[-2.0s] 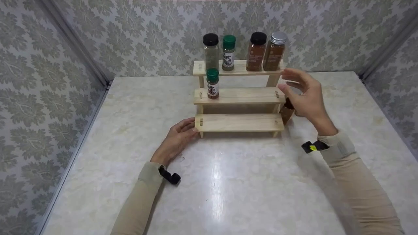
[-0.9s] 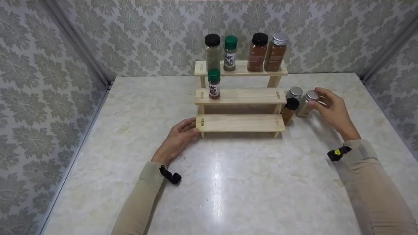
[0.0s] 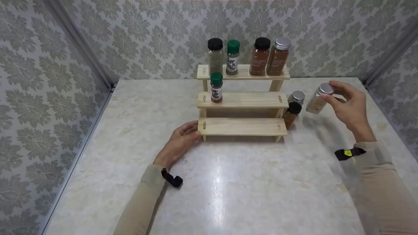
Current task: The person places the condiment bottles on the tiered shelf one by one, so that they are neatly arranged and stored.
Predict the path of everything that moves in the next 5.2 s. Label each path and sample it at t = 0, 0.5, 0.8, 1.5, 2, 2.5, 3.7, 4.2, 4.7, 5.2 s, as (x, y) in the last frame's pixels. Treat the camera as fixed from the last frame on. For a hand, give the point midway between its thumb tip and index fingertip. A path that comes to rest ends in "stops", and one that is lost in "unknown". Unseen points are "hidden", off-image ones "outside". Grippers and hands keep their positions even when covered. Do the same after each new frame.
silver-capped jar of pale yellow spice: (319, 99) (310, 84) (289, 79) (254, 79) (237, 85) stops
black-capped jar of brown spice: (291, 115) (291, 115) (291, 115) (291, 115) (291, 115) (291, 115) (291, 115) (292, 115) (292, 115) (299, 108)
right hand: (320, 88) (311, 71) (290, 66) (252, 66) (234, 73) (232, 74) (291, 97) (290, 106) (290, 106) (299, 97)

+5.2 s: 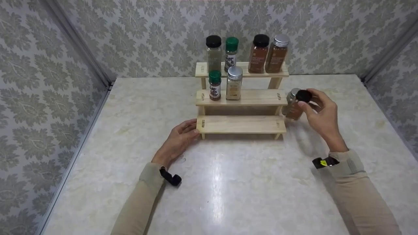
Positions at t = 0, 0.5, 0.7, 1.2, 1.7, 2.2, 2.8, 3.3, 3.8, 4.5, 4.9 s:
black-capped jar of brown spice: (298, 105) (305, 95) (306, 90) (293, 77) (275, 77) (261, 81) (259, 84) stops
right hand: (298, 95) (306, 84) (307, 77) (294, 65) (275, 63) (261, 69) (257, 72) (264, 70) (291, 77) (291, 93) (288, 95)

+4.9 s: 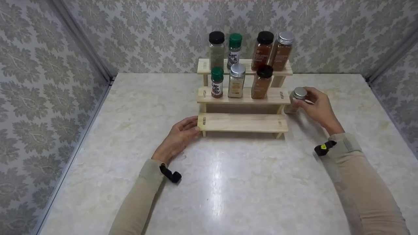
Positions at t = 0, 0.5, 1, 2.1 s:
silver-capped jar of beige spice: (295, 101) (302, 96) (310, 83) (282, 83)
right hand: (291, 94) (298, 88) (305, 73) (277, 75)

